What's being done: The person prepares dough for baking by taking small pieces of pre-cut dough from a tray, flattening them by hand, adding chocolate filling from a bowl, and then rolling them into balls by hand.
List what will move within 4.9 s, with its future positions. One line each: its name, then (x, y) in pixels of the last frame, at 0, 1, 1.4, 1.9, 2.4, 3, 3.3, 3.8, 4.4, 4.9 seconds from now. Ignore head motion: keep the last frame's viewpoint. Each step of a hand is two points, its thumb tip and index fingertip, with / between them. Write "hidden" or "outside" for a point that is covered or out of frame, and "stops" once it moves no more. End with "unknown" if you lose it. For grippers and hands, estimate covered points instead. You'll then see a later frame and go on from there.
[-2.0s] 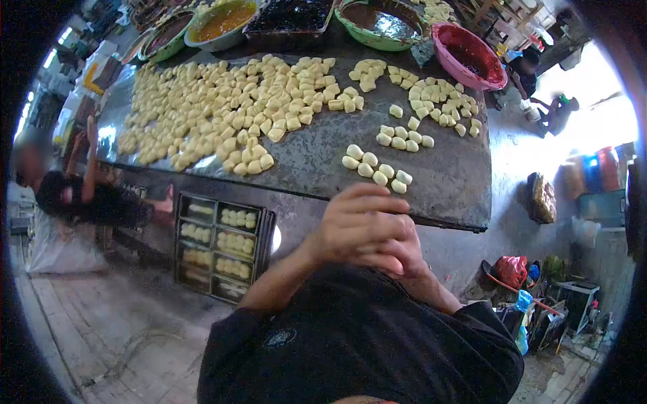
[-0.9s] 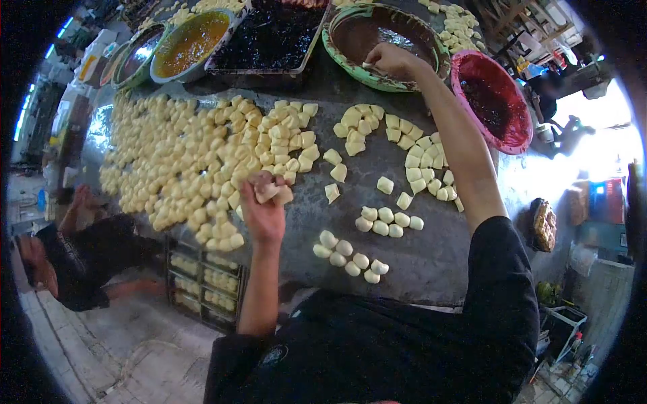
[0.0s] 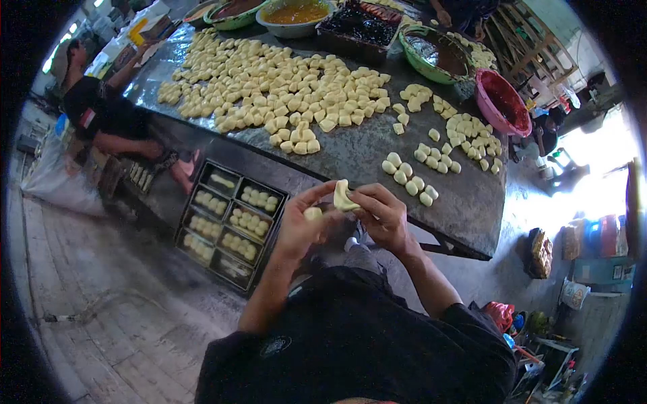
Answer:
pale dough piece: (345, 197) (412, 204) (440, 192) (454, 174) stops
pale dough piece: (312, 214) (398, 198) (426, 193) (439, 183) (432, 183) (417, 202) (404, 218) (427, 63) (419, 73) (354, 200)
pale dough piece: hidden hidden hidden hidden hidden (361, 147) (361, 147) (368, 141) (355, 171) (338, 208)
left hand: (343, 211)/(342, 192) (448, 202)/(448, 195) (477, 176)/(475, 172) (476, 151)/(470, 136) (416, 164)/(411, 154) (446, 245)/(456, 212) (465, 178)/(469, 139) (369, 140)/(366, 134) (390, 94)/(392, 89) (349, 192)/(355, 189)
right hand: (355, 210)/(351, 194) (453, 199)/(452, 196) (479, 185)/(479, 180) (469, 186)/(471, 175) (455, 177)/(456, 172) (433, 219)/(428, 206) (478, 212)/(461, 182) (433, 60)/(431, 57) (433, 67)/(426, 63) (372, 212)/(371, 189)

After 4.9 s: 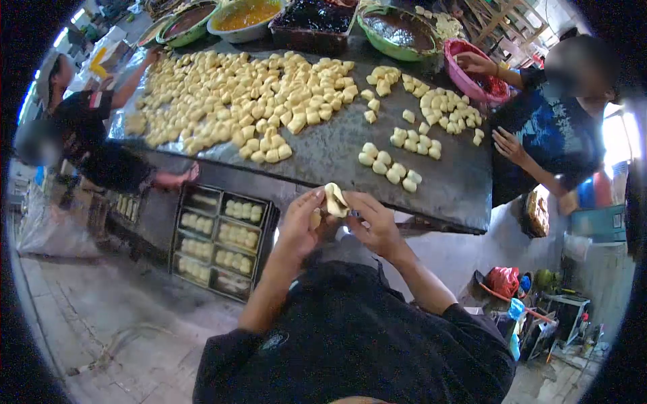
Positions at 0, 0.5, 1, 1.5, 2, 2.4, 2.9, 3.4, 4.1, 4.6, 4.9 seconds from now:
pale dough piece: (335, 200) (373, 224) (440, 201) (449, 187) (434, 169) stops
pale dough piece: (315, 218) (362, 232) (391, 213) (413, 199) (428, 188) (391, 228) (422, 262) (411, 38) (379, 50) (310, 190) (328, 225)
pale dough piece: (370, 116) (370, 116) (370, 116) (370, 116) (370, 116) (370, 116) (370, 116) (372, 116) (333, 112) (280, 214) hidden
left hand: (325, 199)/(331, 194) (391, 229)/(391, 216) (477, 190)/(482, 186) (475, 171)/(474, 169) (441, 164)/(437, 145) (384, 235)/(372, 191) (461, 268)/(468, 240) (377, 110)/(375, 101) (348, 83)/(345, 78) (287, 194)/(293, 184) (297, 237)/(298, 228)
right hand: (352, 216)/(346, 194) (406, 237)/(407, 237) (489, 182)/(485, 180) (484, 178)/(484, 175) (450, 192)/(450, 177) (402, 233)/(401, 222) (470, 233)/(459, 219) (413, 36)/(412, 34) (389, 44)/(380, 41) (313, 203)/(306, 185) (313, 207)/(312, 211)

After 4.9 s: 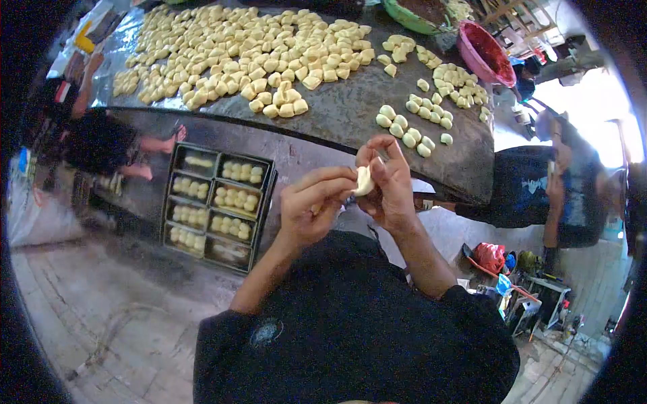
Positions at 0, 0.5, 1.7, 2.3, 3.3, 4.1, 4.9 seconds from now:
pale dough piece: (363, 182) (409, 170) (448, 148) stops
pale dough piece: hidden hidden hidden (441, 172) (404, 11) (363, 121) (333, 293)
pale dough piece: (390, 70) (390, 70) (390, 70) (390, 70) (397, 70) (333, 148) (304, 305)
left hand: (348, 189)/(351, 179) (425, 184)/(432, 174) (467, 127)/(468, 117) (474, 191)/(472, 160) (405, 61)/(404, 57) (350, 124)/(352, 118) (322, 309)/(319, 302)
right hand: (368, 157)/(364, 162) (442, 157)/(437, 153) (465, 162)/(465, 149) (445, 172)/(438, 162) (411, 12)/(405, 9) (390, 116)/(367, 109) (336, 313)/(339, 303)

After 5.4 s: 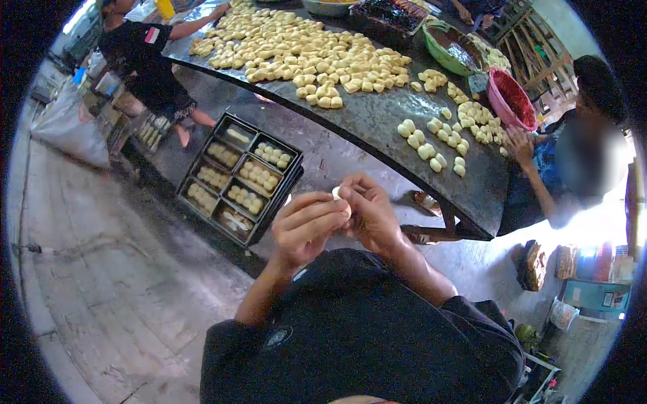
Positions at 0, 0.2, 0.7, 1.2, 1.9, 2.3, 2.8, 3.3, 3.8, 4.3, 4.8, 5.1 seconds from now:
pale dough piece: (340, 199) (346, 205) (449, 182) (469, 169) stops
pale dough piece: (310, 212) (321, 207) hidden hidden (479, 130) (458, 50) (447, 54) (431, 101) (416, 140) (331, 221) (382, 210) (435, 171)
pale dough piece: (416, 86) (416, 86) (416, 86) (416, 86) (416, 86) (409, 76) (398, 60) (428, 96) (414, 150) (308, 272) (371, 225) (436, 162)
left hand: (342, 219)/(344, 211) (353, 187)/(351, 180) (460, 173)/(463, 166) (483, 138)/(491, 126) (501, 110)/(504, 100) (421, 90)/(422, 87) (411, 51)/(412, 52) (435, 81)/(438, 83) (433, 129)/(433, 121) (331, 248)/(324, 244) (398, 203)/(395, 194) (457, 150)/(453, 149)
right hand: (343, 191)/(342, 191) (352, 214)/(356, 198) (469, 173)/(469, 166) (483, 168)/(484, 158) (514, 108)/(492, 99) (458, 44)/(457, 43) (451, 50)/(446, 48) (457, 92)/(446, 85) (444, 113)/(435, 123) (340, 236)/(343, 221) (407, 224)/(409, 204) (465, 159)/(466, 156)

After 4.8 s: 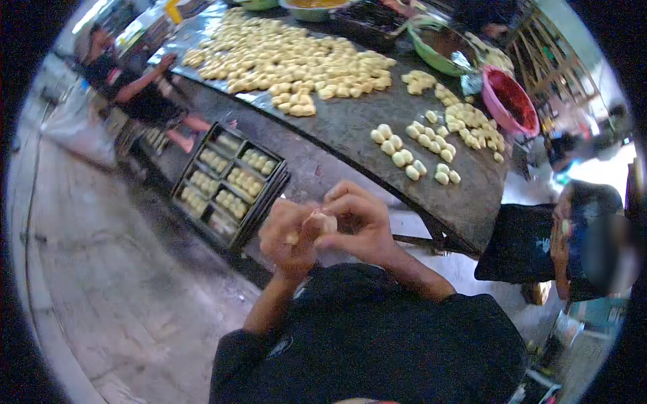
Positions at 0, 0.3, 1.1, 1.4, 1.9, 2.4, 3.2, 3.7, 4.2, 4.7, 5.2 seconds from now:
pale dough piece: (323, 222) (396, 182) (454, 188) stops
pale dough piece: (292, 238) (385, 171) hidden hidden (430, 50) (431, 51) (424, 112) (393, 135) (275, 191) (333, 186) (472, 188)
pale dough piece: hidden hidden hidden hidden hidden (377, 46) (414, 108) (367, 126) (333, 155) (292, 192) (444, 160)
left hand: (316, 216)/(311, 207) (409, 155)/(406, 155) (472, 132)/(473, 128) (485, 129)/(486, 121) (413, 69)/(414, 54) (372, 41)/(373, 43) (422, 96)/(424, 98) (388, 122)/(390, 111) (259, 200)/(254, 193) (319, 171)/(316, 170) (457, 163)/(467, 156)
right hand: (318, 240)/(323, 219) (419, 166)/(421, 162) (466, 171)/(471, 159) (461, 128)/(463, 122) (426, 48)/(425, 44) (430, 49)/(428, 49) (435, 118)/(437, 101) (401, 114)/(404, 113) (264, 179)/(273, 176) (323, 180)/(328, 175) (477, 188)/(479, 176)

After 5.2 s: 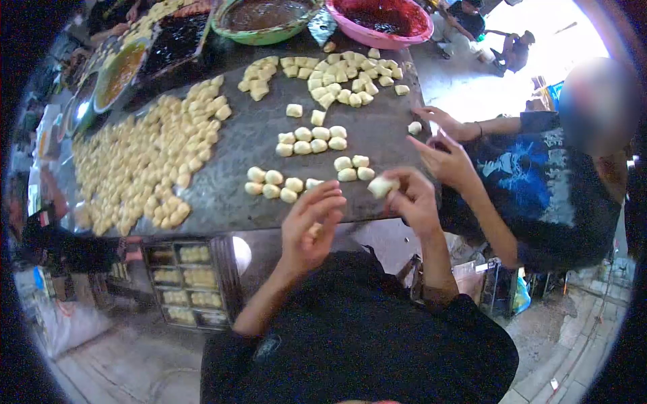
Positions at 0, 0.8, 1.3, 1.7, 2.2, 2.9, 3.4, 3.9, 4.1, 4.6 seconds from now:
pale dough piece: (382, 186) hidden hidden (376, 160) stops
pale dough piece: (314, 230) (264, 102) (245, 49) (250, 31) (214, 81) (272, 209) (223, 357) (258, 368) (291, 319) (383, 171)
pale dough piece: (223, 112) (223, 112) (223, 112) (193, 107) hidden hidden hidden hidden (273, 327) (340, 197)
left hand: (335, 212)/(342, 200) (355, 138)/(348, 105) (244, 99)/(230, 79) (176, 102)/(182, 101) (203, 97)/(212, 90) (270, 226)/(267, 214) (230, 369)/(223, 367) (252, 368)/(246, 363) (279, 319)/(274, 314) (367, 177)/(368, 161)
right hand: (384, 196)/(380, 178) (322, 137)/(317, 126) (251, 42)/(248, 45) (252, 31)/(250, 34) (220, 72)/(215, 75) (270, 181)/(270, 194) (215, 349)/(218, 339) (258, 376)/(252, 368) (290, 325)/(291, 315) (399, 191)/(396, 173)

